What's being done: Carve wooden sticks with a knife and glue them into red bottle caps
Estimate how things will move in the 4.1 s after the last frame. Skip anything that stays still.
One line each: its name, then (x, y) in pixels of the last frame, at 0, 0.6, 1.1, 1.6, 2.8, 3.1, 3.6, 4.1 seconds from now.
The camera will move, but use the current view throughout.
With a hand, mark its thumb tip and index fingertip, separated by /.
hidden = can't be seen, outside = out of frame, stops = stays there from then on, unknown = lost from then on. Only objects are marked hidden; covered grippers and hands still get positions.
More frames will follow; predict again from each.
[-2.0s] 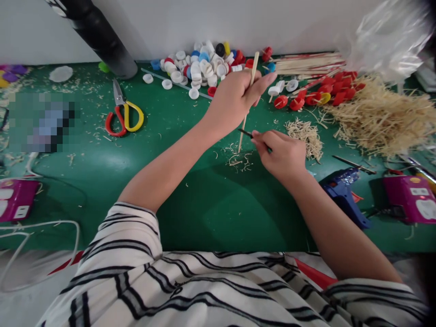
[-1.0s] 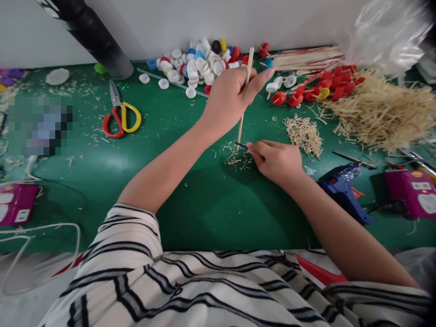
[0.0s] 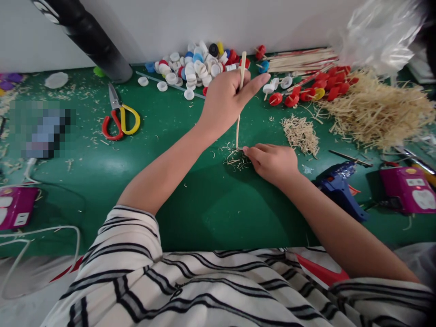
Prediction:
small black carving knife: (247, 151) (248, 133) (247, 148) (249, 138) (249, 140) (247, 135) (251, 135) (246, 152)
left hand: (280, 64)/(237, 103) (277, 65)/(238, 102) (283, 66)/(234, 102) (276, 60)/(228, 97) (277, 59)/(228, 98) (277, 59)/(232, 100) (274, 61)/(230, 102) (272, 56)/(229, 101)
right hand: (249, 150)/(249, 153) (250, 133)/(252, 143) (249, 148)/(249, 151) (251, 140)/(253, 148) (249, 142)/(253, 151) (248, 135)/(252, 146) (250, 138)/(253, 146) (249, 149)/(250, 153)

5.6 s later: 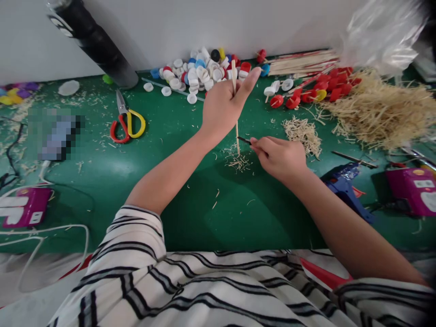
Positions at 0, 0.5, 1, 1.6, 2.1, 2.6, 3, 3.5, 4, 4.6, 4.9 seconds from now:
wooden stick: (236, 107) (236, 109) (235, 109) (235, 107) (235, 107) (238, 105) (241, 98) (265, 124) (258, 130) (236, 100) (231, 102)
small black carving knife: (251, 144) (252, 145) (250, 142) (248, 139) (249, 146) (256, 148) (250, 161) (259, 189) (261, 186) (253, 167) (251, 150)
left hand: (268, 62)/(226, 103) (267, 74)/(227, 104) (265, 68)/(226, 104) (266, 59)/(225, 102) (262, 74)/(225, 104) (265, 70)/(235, 111) (275, 62)/(240, 114) (298, 98)/(265, 134) (265, 100)/(261, 137) (274, 25)/(250, 104) (255, 52)/(229, 98)
right hand: (255, 144)/(255, 150) (255, 144)/(255, 149) (253, 141)/(252, 147) (251, 141)/(250, 146) (251, 148)/(251, 153) (256, 149)/(260, 146) (250, 161)/(265, 156) (258, 202)/(254, 174) (267, 204)/(264, 172) (256, 167)/(252, 179) (248, 152)/(259, 161)

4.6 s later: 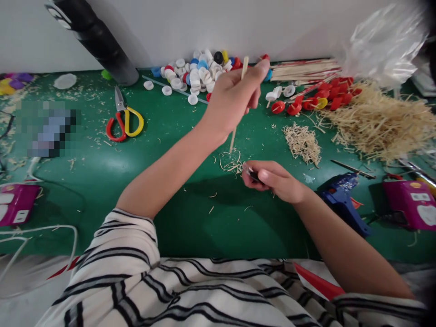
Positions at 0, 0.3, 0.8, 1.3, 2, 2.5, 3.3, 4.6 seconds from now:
wooden stick: (238, 104) (232, 106) (232, 105) (232, 104) (234, 105) (230, 106) stops
small black carving knife: (253, 174) (250, 155) (246, 149) (243, 152) (243, 152) (243, 157) (243, 153) (244, 158)
left hand: (282, 30)/(253, 109) (260, 57)/(231, 102) (241, 70)/(231, 97) (254, 48)/(231, 101) (255, 65)/(236, 106) (250, 42)/(231, 104) (252, 60)/(234, 106) (245, 66)/(229, 103)
right hand: (256, 174)/(250, 185) (247, 156)/(258, 166) (250, 151)/(243, 148) (245, 150)/(247, 157) (243, 151)/(244, 157) (244, 155)/(246, 162) (243, 153)/(245, 157) (245, 157)/(246, 160)

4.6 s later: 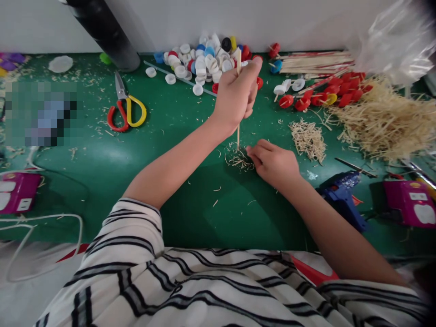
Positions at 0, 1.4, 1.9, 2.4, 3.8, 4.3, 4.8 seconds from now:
wooden stick: (238, 100) (240, 96) (242, 99) (244, 98) (238, 94) (242, 92) (250, 92)
left hand: (259, 56)/(239, 95) (263, 42)/(239, 88) (250, 44)/(243, 89) (277, 53)/(245, 92) (263, 65)/(237, 89) (275, 64)/(240, 90) (227, 41)/(235, 74)

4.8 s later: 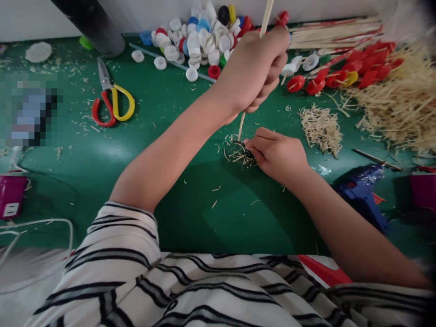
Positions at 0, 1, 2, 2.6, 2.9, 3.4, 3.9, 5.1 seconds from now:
wooden stick: (254, 70) (243, 72) (236, 76) (234, 78) (237, 80) stops
small black carving knife: (247, 145) (252, 143) (249, 144) (253, 146) (255, 145) (257, 145) (258, 144) (253, 143)
left hand: outside/(235, 45) (263, 11)/(248, 65) (248, 25)/(239, 64) (253, 20)/(234, 69) (255, 27)/(237, 69) (261, 20)/(246, 66) (266, 8)/(261, 63) (262, 23)/(250, 74)
right hand: (253, 145)/(252, 150) (256, 142)/(253, 147) (254, 144)/(250, 147) (256, 146)/(253, 149) (259, 145)/(257, 147) (257, 143)/(259, 148) (259, 141)/(262, 148) (253, 141)/(256, 149)

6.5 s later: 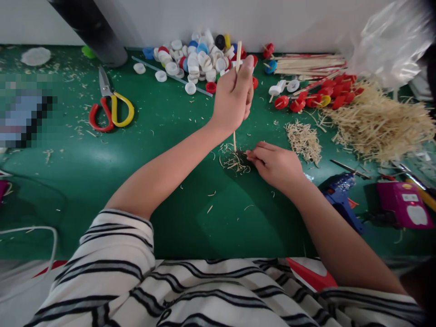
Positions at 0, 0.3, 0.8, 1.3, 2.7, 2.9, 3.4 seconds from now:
left hand: (259, 48)/(243, 95) (255, 57)/(245, 92) (242, 58)/(232, 88) (247, 49)/(235, 88) (251, 55)/(242, 90) (254, 59)/(242, 91) (249, 60)/(240, 92)

